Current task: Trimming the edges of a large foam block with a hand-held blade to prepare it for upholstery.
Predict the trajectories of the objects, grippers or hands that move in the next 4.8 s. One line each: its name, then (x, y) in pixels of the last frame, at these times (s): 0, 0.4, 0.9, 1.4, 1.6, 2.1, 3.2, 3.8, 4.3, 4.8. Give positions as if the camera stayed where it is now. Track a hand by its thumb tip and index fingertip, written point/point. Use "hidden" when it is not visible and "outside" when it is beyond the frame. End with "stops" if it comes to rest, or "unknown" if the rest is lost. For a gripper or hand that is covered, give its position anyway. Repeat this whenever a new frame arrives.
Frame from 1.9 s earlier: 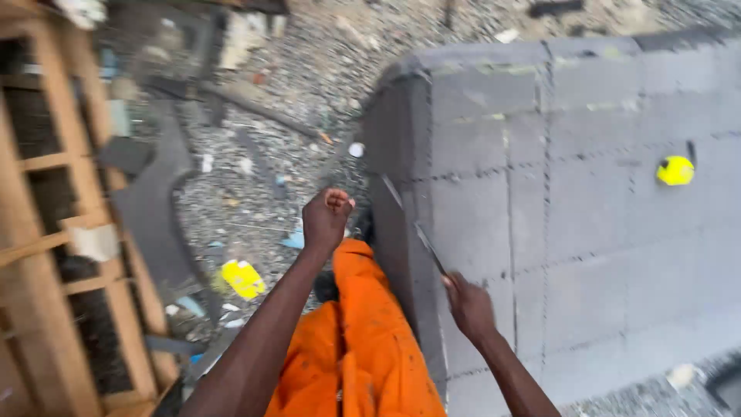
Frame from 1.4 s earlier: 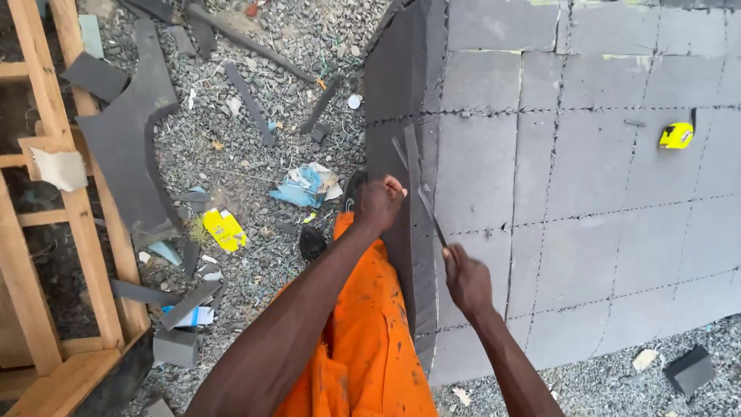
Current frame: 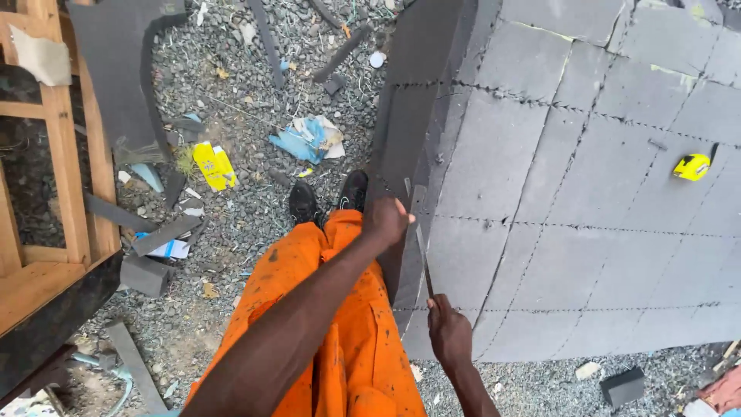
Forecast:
long thin metal blade: (420, 246) (412, 265) (409, 294) (407, 314) (395, 261) (398, 310) (383, 330) (376, 324) stops
long gray foam strip: (418, 214) (406, 222) (389, 235) (369, 244) (367, 244) (386, 246) (379, 264) (370, 278) (354, 299) (325, 306)
left hand: (415, 217)/(405, 219) (402, 213)/(400, 221) (377, 219)/(379, 223) (357, 222)/(354, 224) (369, 254)/(362, 253) (389, 292)/(389, 293) (383, 322)/(378, 328) (367, 326)/(364, 331) (359, 336)/(354, 338) (335, 345)/(334, 347)
right hand: (430, 302)/(431, 308) (421, 312)/(422, 315) (421, 352)/(422, 355) (414, 373)/(417, 376) (406, 319)/(411, 323) (402, 359)/(406, 362) (397, 381)/(399, 377) (380, 362)/(384, 358) (386, 382)/(388, 376) (382, 386)/(385, 382)

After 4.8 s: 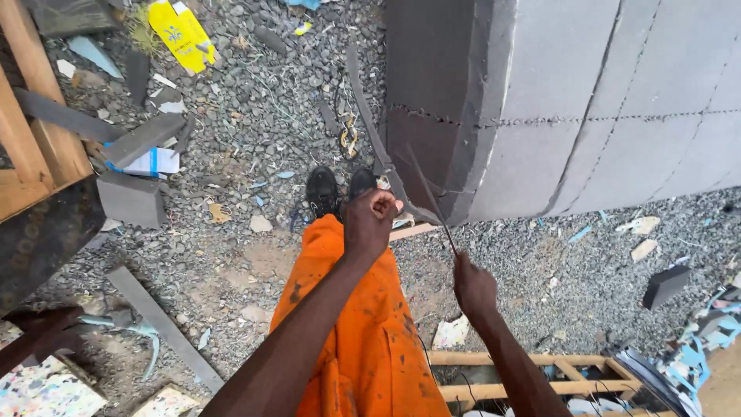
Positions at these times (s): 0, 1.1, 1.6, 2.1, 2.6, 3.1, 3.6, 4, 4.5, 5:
long thin metal blade: (432, 202) (431, 216) (431, 180) (425, 167) (423, 167) (426, 166) (430, 185) (418, 163) (412, 195) (415, 191)
long gray foam strip: (377, 145) (335, 170) (336, 204) (346, 226) (332, 235) (318, 251) (304, 264) (295, 270) (265, 278) (269, 256)
left hand: (399, 203)/(397, 207) (358, 219)/(357, 225) (339, 242)/(338, 242) (320, 253)/(317, 257) (311, 261)/(308, 265) (308, 277)/(307, 278) (296, 283)/(292, 284) (287, 288)/(285, 288) (284, 300)/(276, 303) (390, 236)/(360, 217)
right hand: (455, 266)/(457, 261) (444, 260)/(442, 288) (438, 234)/(448, 236) (426, 218)/(434, 230) (429, 216)/(434, 230) (443, 222)/(446, 233) (451, 246)/(455, 242) (442, 223)/(448, 225) (430, 226)/(433, 230) (433, 238)/(438, 238)

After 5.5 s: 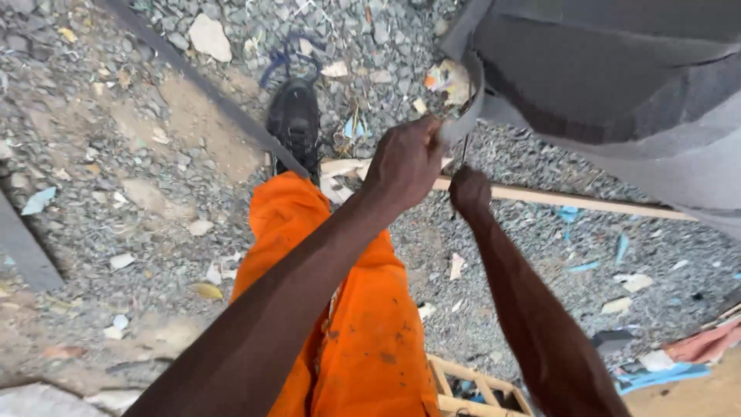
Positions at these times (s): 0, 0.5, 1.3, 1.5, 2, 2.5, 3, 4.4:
long thin metal blade: (469, 122) (457, 208) (710, 111) (716, 116) (663, 151) (612, 172) (589, 194) (569, 124)
curled gray foam offcut: (465, 116) (489, 140) (531, 148) stops
left hand: (445, 140)/(446, 134) (479, 125)/(466, 106) (715, 102)/(736, 101) (706, 90)/(716, 104) (633, 90)/(654, 90) (629, 110)/(646, 103) (644, 110)/(654, 100) (492, 205)/(506, 193)
right hand: (455, 187)/(463, 191) (463, 281)/(460, 257) (684, 192)/(638, 190) (697, 182)/(658, 190) (659, 196)/(620, 211) (610, 239)/(583, 243) (599, 265)/(579, 269) (604, 221)/(608, 220)

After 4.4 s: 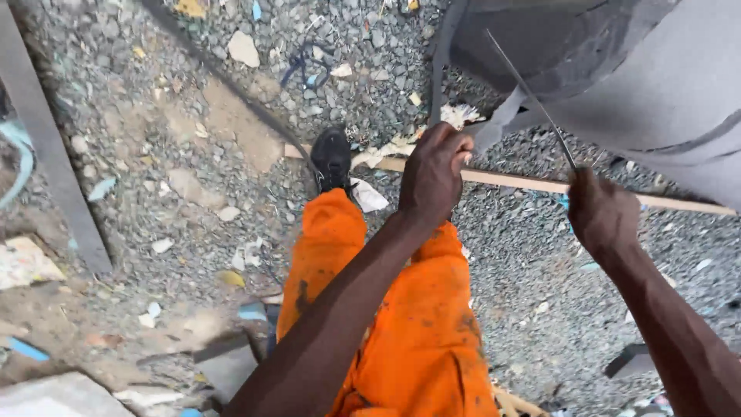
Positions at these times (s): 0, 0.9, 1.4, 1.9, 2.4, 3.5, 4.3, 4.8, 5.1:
long thin metal blade: (533, 100) (518, 94) (511, 79) (481, 146) (443, 232) outside outside outside outside
short gray foam strip: (496, 122) (489, 138) (464, 142) (405, 167) (403, 167) hidden hidden hidden hidden
left hand: (462, 155)/(471, 142) (441, 168)/(441, 171) (426, 179)/(425, 181) (387, 216)/(372, 175) (374, 272)/(375, 267) outside/(735, 133) outside outside outside
right hand: (573, 180)/(577, 180) (546, 165)/(552, 169) (535, 151)/(543, 147) (528, 183)/(522, 165) (453, 247)/(450, 270) outside outside outside outside

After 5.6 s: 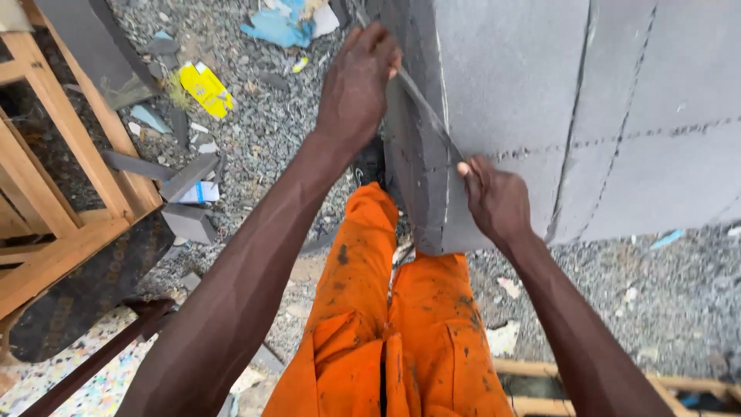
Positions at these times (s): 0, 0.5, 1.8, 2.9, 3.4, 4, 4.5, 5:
long thin metal blade: (413, 89) (405, 117) (417, 181) (445, 277) (511, 174) outside outside outside
thin gray foam sliver: (419, 102) (399, 122) (402, 175) (395, 205) hidden hidden hidden hidden
left hand: (377, 59)/(390, 72) (356, 98)/(361, 104) (427, 207)/(402, 214) (390, 211)/(379, 232) (384, 160)/(378, 163) outside outside outside
right hand: (463, 166)/(471, 181) (458, 191)/(465, 203) (460, 241)/(463, 242) (483, 324)/(480, 309) unknown

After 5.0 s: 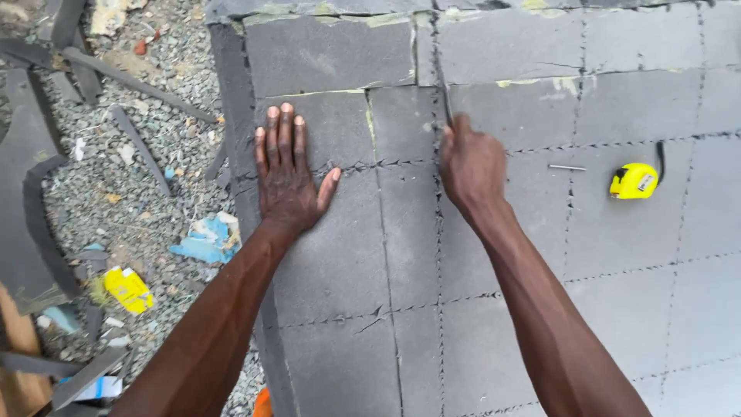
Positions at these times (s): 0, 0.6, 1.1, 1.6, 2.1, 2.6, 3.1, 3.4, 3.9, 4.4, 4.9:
long thin metal blade: (445, 95) (442, 125) (441, 148) (441, 185) (444, 209) (454, 332) (460, 298) (449, 254) (444, 273) (436, 243) (433, 254)
small gray foam chunk: hidden hidden hidden hidden hidden (440, 234) (434, 214) (427, 227) (297, 212) (283, 178) (283, 178)
left hand: (344, 170)/(301, 117) (343, 167)/(302, 117) (343, 164)/(301, 114) (344, 165)/(302, 114) (345, 164)/(302, 115) (341, 175)/(290, 131) (441, 216)/(443, 208) (449, 240)/(435, 224) (315, 220)/(323, 213) (411, 282)/(419, 241) (409, 277)/(411, 241)
right hand: (443, 134)/(450, 139) (449, 157)/(447, 157) (441, 184)/(448, 183) (446, 219)/(447, 220) (449, 243)/(450, 239) (458, 391)/(461, 379) (455, 360)/(454, 358) (447, 307)/(441, 314) (441, 339)/(441, 337) (440, 287)/(443, 292) (434, 294)/(436, 294)

